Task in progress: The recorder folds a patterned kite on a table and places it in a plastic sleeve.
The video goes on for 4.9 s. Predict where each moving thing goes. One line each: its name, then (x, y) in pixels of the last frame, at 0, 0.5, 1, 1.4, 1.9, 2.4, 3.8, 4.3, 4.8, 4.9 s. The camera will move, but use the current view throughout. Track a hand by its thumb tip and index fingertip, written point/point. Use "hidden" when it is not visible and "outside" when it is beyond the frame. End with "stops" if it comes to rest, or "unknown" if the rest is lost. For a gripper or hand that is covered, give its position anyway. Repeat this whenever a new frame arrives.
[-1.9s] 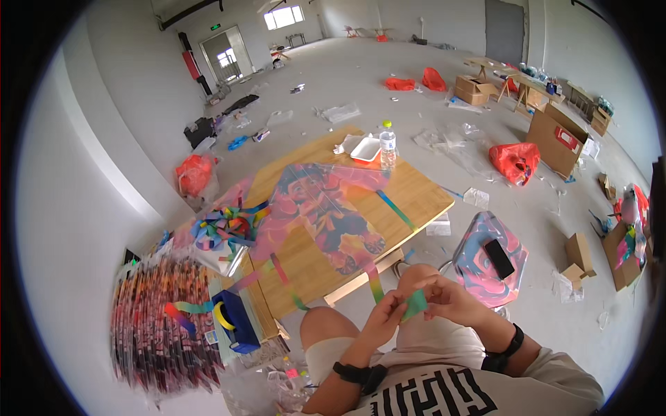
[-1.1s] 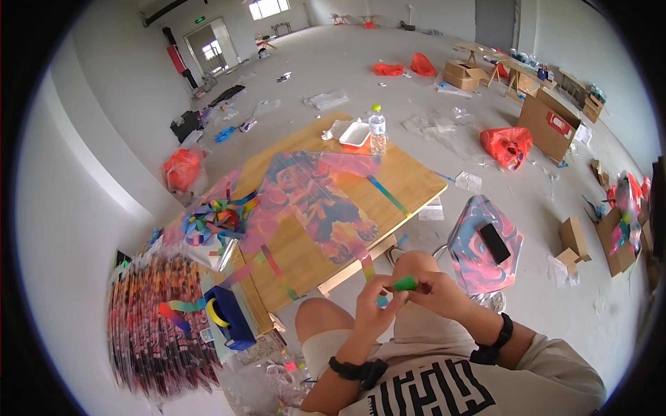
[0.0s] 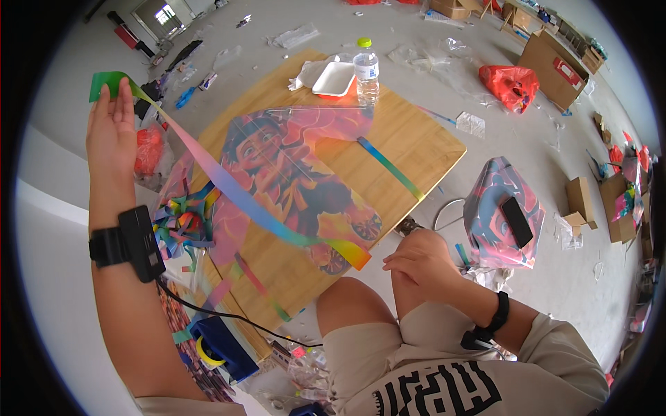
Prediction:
left hand: (104, 90)/(112, 86) (142, 67)/(142, 67) (145, 74)/(148, 77) (146, 80)/(147, 83) (173, 85)/(177, 89) (284, 186)/(283, 187) (348, 262)/(337, 238) (325, 241)/(317, 221) (265, 167)/(262, 160) (267, 169)/(264, 165)
right hand: (404, 275)/(390, 268) (376, 274)/(353, 257) (373, 275)/(351, 255) (372, 274)/(353, 256) (370, 267)/(353, 251) (377, 259)/(361, 244) (378, 261)/(359, 244) (375, 264)/(356, 245) (371, 266)/(358, 253) (371, 266)/(358, 253)

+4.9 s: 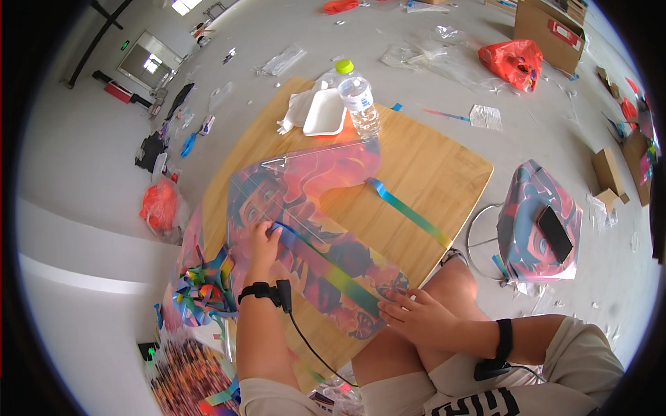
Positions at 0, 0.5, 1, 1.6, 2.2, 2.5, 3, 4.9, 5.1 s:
left hand: (277, 228)/(273, 223) (276, 223)/(275, 225) (260, 225)/(257, 223) (305, 243)/(282, 227) (271, 239)/(249, 221) (308, 377)/(290, 359) outside outside outside
right hand: (403, 324)/(387, 313) (401, 324)/(385, 312) (400, 325)/(383, 314) (399, 326)/(382, 313) (439, 304)/(427, 285) (532, 254)/(554, 216) (546, 243)/(562, 206) unknown

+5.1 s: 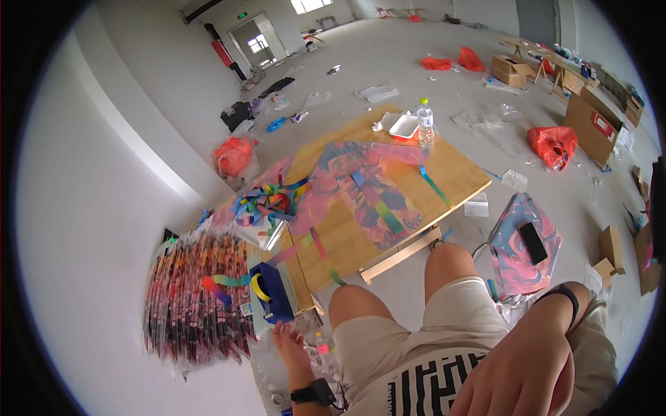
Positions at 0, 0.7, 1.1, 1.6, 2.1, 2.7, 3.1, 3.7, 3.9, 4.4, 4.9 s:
patterned cartoon kite with rainbow tails: (361, 185) (361, 185) (361, 185) (361, 185) (361, 191) (359, 189) (344, 201) (354, 189) (355, 186) (360, 175) (366, 179)
left hand: (286, 328)/(280, 322) (300, 321)/(299, 316) (331, 296)/(335, 290) (306, 236)/(305, 230) (294, 229)/(284, 227) (281, 219)/(276, 221) (261, 229)/(258, 226) (338, 157)/(339, 171) (342, 138)/(353, 155) (346, 182)/(339, 167) (367, 203)/(356, 188)
right hand: outside outside (486, 262)/(478, 273) (458, 280)/(458, 284) (463, 271)/(461, 279) (456, 271)/(455, 278) (453, 277)/(451, 283) (370, 190)/(368, 177) (354, 185)/(358, 180) (399, 162)/(400, 166) (406, 171)/(407, 175)

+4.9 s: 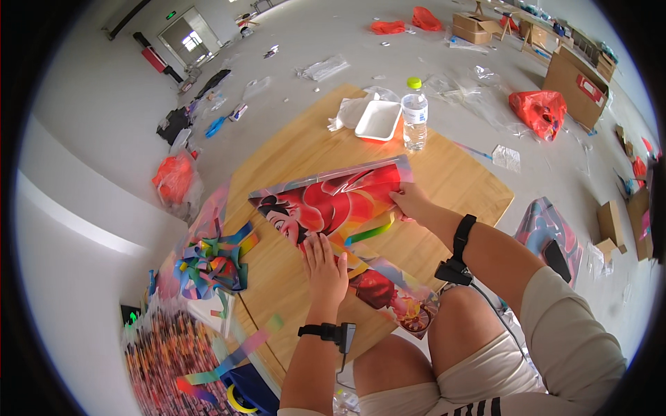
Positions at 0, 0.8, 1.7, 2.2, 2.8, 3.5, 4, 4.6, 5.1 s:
left hand: (342, 255)/(321, 235) (349, 253)/(325, 233) (356, 236)/(336, 218) (358, 235)/(339, 219) (359, 236)/(342, 217) (345, 221)/(330, 203) (339, 217)/(328, 201) (337, 242)/(324, 224) (361, 246)/(338, 226)
right hand: (390, 192)/(392, 197) (437, 280)/(423, 256) (418, 337)/(408, 308) (392, 203)/(388, 177) (395, 194)/(393, 173) (380, 303)/(366, 282) (409, 339)/(394, 321) (396, 339)/(385, 321) (424, 267)/(408, 245)

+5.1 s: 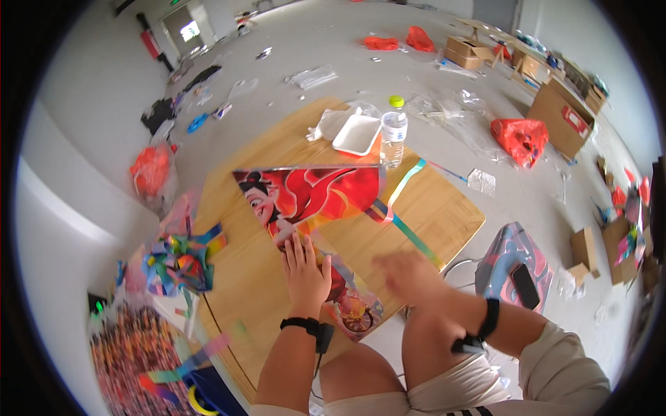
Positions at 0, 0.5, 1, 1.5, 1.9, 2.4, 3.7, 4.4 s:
left hand: (326, 258)/(305, 237) (326, 257)/(303, 237) (325, 257)/(303, 236) (325, 257)/(304, 235) (324, 259)/(303, 237) (343, 292)/(318, 270) (348, 300)/(322, 278) (346, 301)/(321, 279)
right hand: (387, 283)/(373, 260) (403, 241)/(402, 231) (469, 277)/(472, 262) (436, 279)/(429, 272) (449, 285)/(443, 280) (465, 252)/(455, 260) (397, 197)/(399, 188) (345, 231)/(335, 220)

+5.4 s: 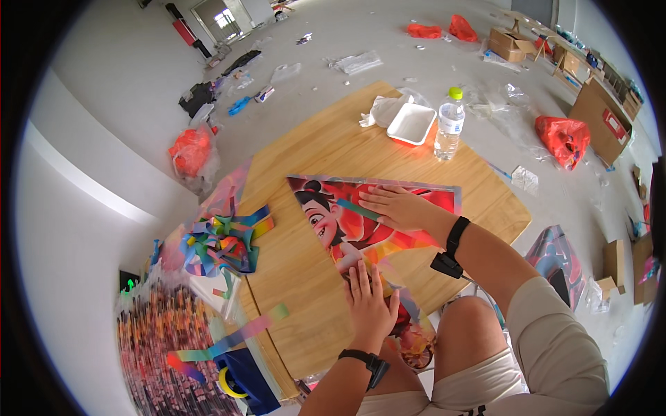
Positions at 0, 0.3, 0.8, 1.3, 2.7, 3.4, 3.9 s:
patterned cartoon kite with rainbow tails: (370, 232) (370, 232) (370, 232) (372, 231) (370, 247) stops
right hand: (380, 217)/(364, 200) (442, 201)/(430, 182) (446, 259)/(436, 235) (450, 196)/(454, 178) (407, 299)/(396, 276) (401, 292)/(395, 273) (400, 295)/(394, 277)

